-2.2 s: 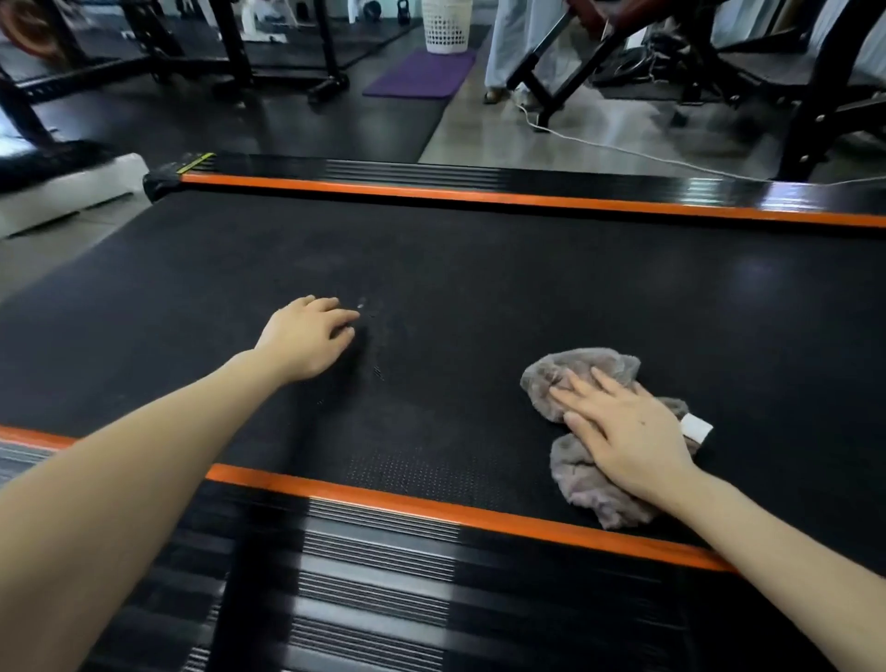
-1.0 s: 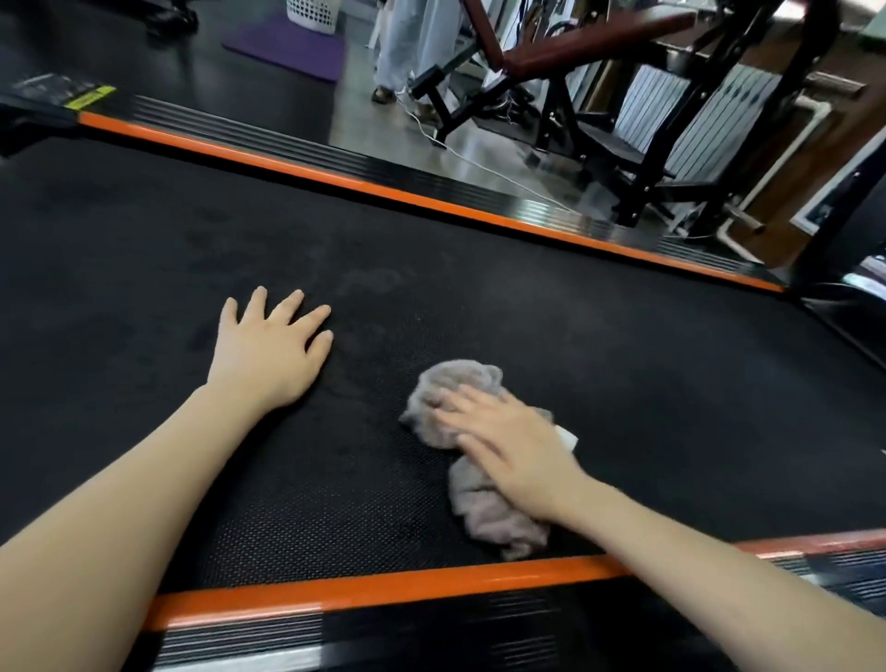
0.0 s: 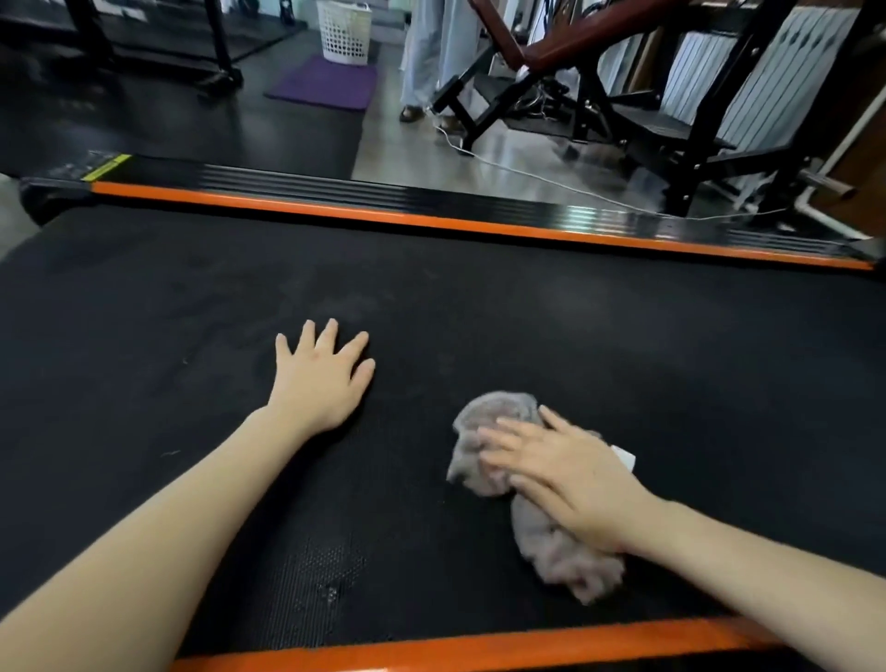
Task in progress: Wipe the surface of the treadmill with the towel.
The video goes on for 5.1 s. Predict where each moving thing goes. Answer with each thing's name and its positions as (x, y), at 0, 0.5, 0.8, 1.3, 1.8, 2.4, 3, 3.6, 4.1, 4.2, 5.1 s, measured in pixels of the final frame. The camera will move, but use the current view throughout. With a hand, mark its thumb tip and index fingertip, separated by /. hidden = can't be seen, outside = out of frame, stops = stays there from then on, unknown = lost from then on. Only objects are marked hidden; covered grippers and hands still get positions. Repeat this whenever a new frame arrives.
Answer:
gray towel: (533, 488) (434, 392) (484, 291) (530, 285) (425, 271) (514, 287) (490, 403) (462, 449) (367, 482) (451, 421) (270, 473)
left hand: (368, 360)/(362, 330) (336, 320)/(336, 292) (338, 320)/(337, 291) (338, 323)/(335, 294) (363, 284)/(351, 263) (362, 284)/(351, 264) (350, 308)/(348, 286) (269, 418)/(270, 374) (163, 361)/(179, 329) (151, 369)/(169, 332) (146, 367)/(164, 331)
right hand: (512, 469)/(479, 454) (407, 378)/(384, 368) (470, 272)/(467, 271) (522, 269)/(515, 261) (413, 254)/(407, 253) (500, 270)/(493, 267) (467, 382)/(443, 366) (431, 432)/(403, 417) (342, 462)/(319, 440) (423, 392)/(414, 369) (231, 465)/(215, 451)

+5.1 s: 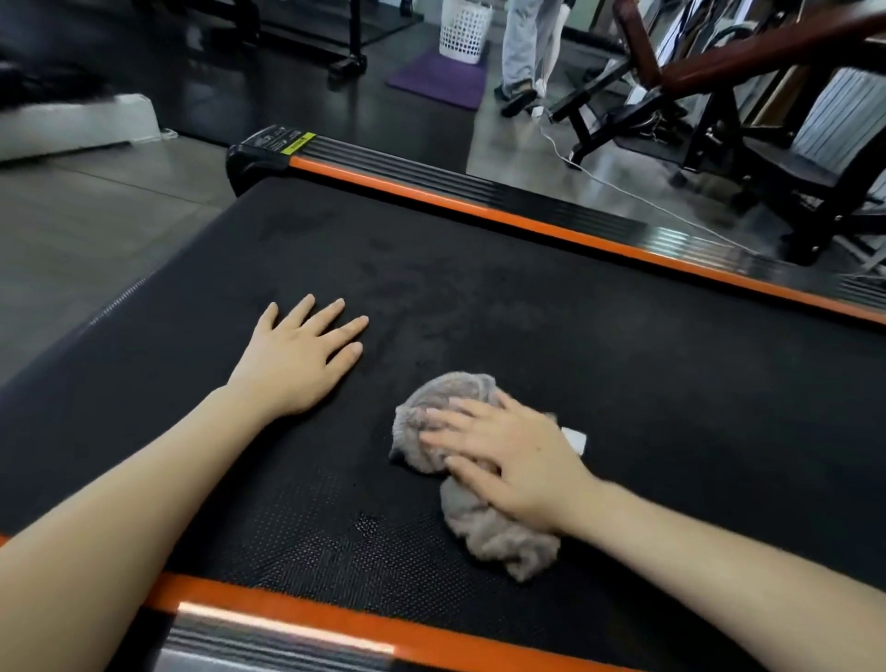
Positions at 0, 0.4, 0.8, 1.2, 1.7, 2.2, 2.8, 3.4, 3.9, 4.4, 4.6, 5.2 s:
gray towel: (475, 468) (476, 422) (520, 363) (525, 325) (531, 305) (491, 268) (505, 298) (598, 476) (538, 402) (513, 524) (494, 525) (447, 324)
left hand: (357, 342)/(365, 309) (357, 340)/(365, 307) (389, 318)/(390, 290) (430, 293)/(427, 268) (431, 293)/(427, 268) (431, 290)/(428, 264) (429, 291)/(425, 267) (432, 299)/(422, 275) (405, 384)/(404, 348) (382, 398)/(392, 361) (340, 349)/(350, 322) (309, 294)/(317, 266)
right hand: (445, 453)/(420, 434) (446, 406)/(429, 390) (498, 338)/(485, 328) (512, 297)/(501, 290) (514, 279)/(503, 273) (480, 245)/(469, 242) (486, 277)/(476, 270) (579, 455)/(553, 435) (511, 377)/(495, 354) (474, 534)/(433, 495) (443, 530)/(408, 490) (418, 293)/(418, 279)

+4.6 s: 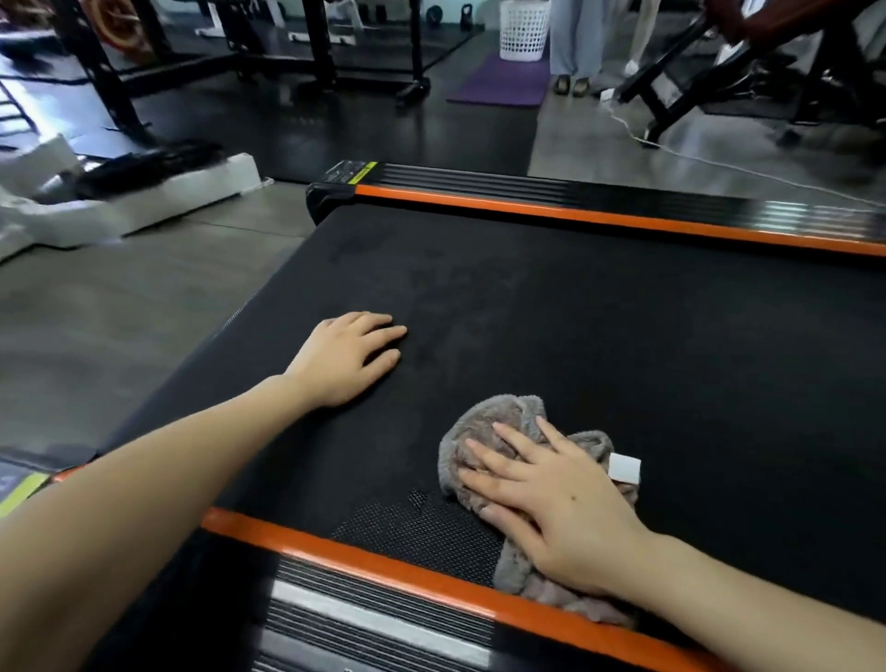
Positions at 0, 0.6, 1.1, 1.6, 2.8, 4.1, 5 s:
gray towel: (533, 502) (495, 320) (463, 355) (486, 311) (423, 395) (195, 397) (455, 305)
left hand: (395, 348)/(405, 324) (370, 303)/(377, 278) (371, 303)/(376, 278) (408, 278)/(411, 256) (331, 294)/(338, 281) (137, 270)/(184, 276) (279, 290)/(267, 277)
right hand: (482, 503)/(454, 469) (465, 294)/(467, 280) (421, 347)/(430, 314) (450, 300)/(455, 286) (396, 392)/(381, 374) (146, 400)/(154, 386) (428, 292)/(435, 279)

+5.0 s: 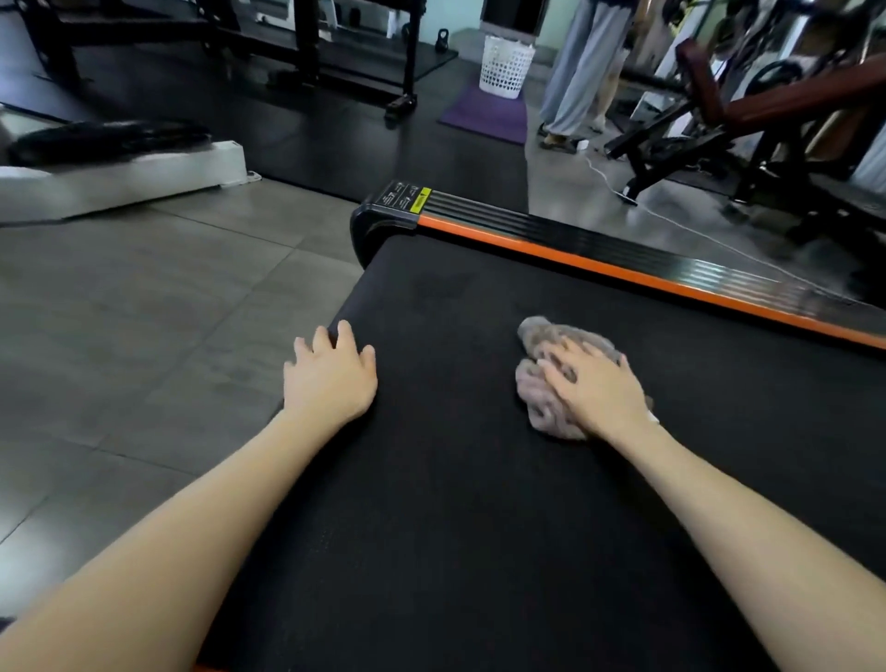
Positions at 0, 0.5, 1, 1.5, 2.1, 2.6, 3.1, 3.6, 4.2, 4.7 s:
gray towel: (570, 378) (491, 301) (397, 276) (594, 306) (567, 332) (825, 634) (821, 591) (795, 473) (557, 442) (269, 483)
left hand: (366, 342)/(339, 320) (357, 319)/(334, 304) (356, 320)/(334, 306) (357, 321)/(334, 309) (357, 321)/(334, 312) (478, 415)/(474, 385) (582, 459)/(584, 427) (653, 458)/(644, 427) (352, 362)/(348, 344) (78, 322)/(111, 315)
right hand: (542, 361)/(538, 343) (467, 285)/(468, 273) (366, 259)/(366, 253) (579, 284)/(584, 287) (544, 312)/(549, 297) (772, 608)/(744, 537) (803, 565)/(760, 517) (775, 450)/(767, 425) (524, 421)/(518, 390) (233, 447)/(229, 441)

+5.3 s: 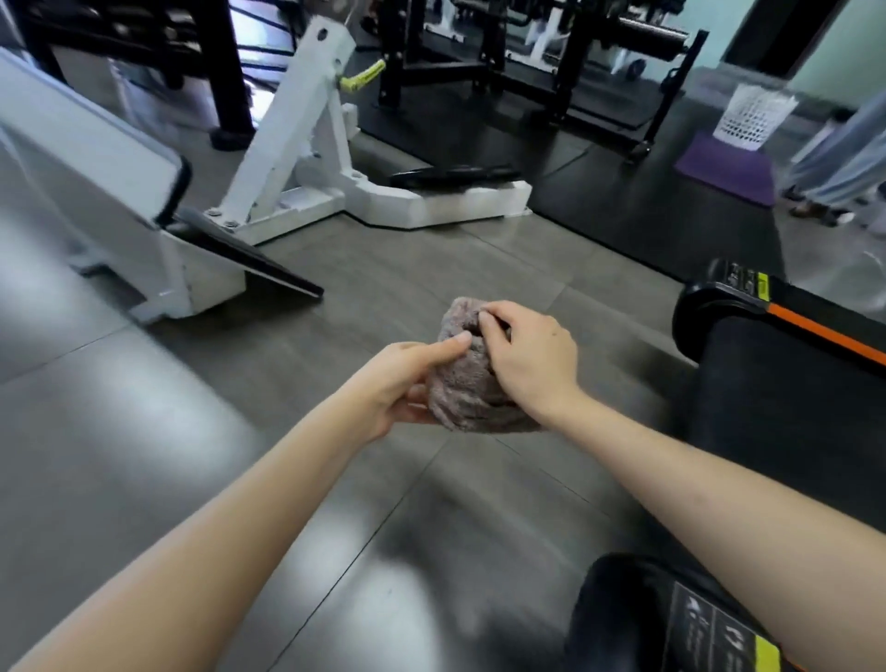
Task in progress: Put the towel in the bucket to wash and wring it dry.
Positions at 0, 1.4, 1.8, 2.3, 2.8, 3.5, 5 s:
gray towel: (475, 371) outside hidden hidden hidden hidden hidden
left hand: (472, 341)/(472, 366) outside unknown

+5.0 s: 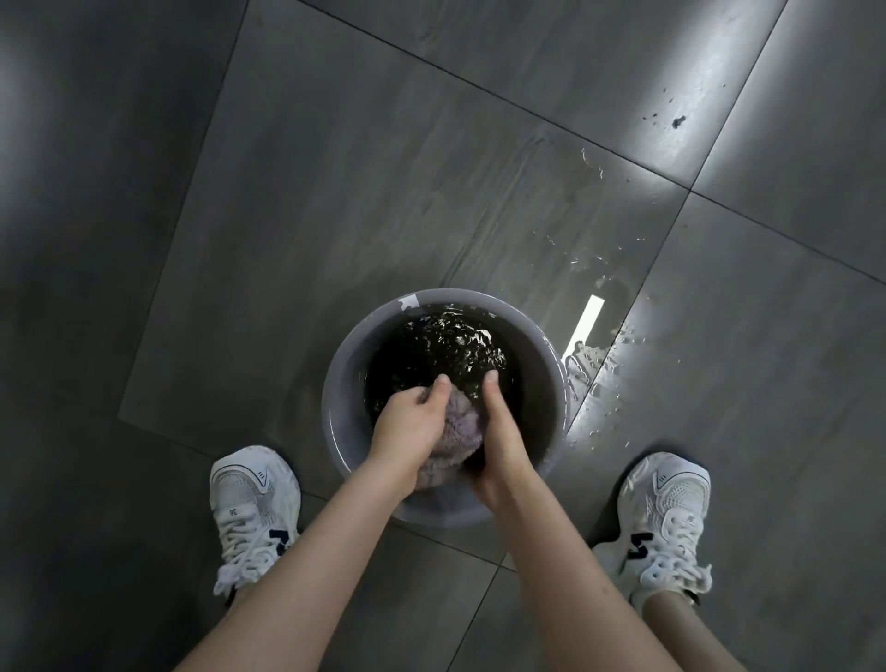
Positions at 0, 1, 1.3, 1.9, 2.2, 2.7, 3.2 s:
gray towel: (451, 436) (458, 450) (459, 443) (459, 433) (459, 429) (495, 494) (532, 500)
left hand: (444, 369)/(458, 401) (433, 393)/(430, 370) (503, 386)/(497, 376) (437, 369)/(456, 426) (426, 384)/(453, 421) (480, 457)/(465, 449) (481, 453)/(456, 471)
right hand: (479, 369)/(454, 383) (471, 385)/(469, 392) (472, 396)/(437, 403) (481, 416)/(455, 446) (474, 416)/(461, 454) (571, 449)/(533, 477) (588, 473)/(574, 486)

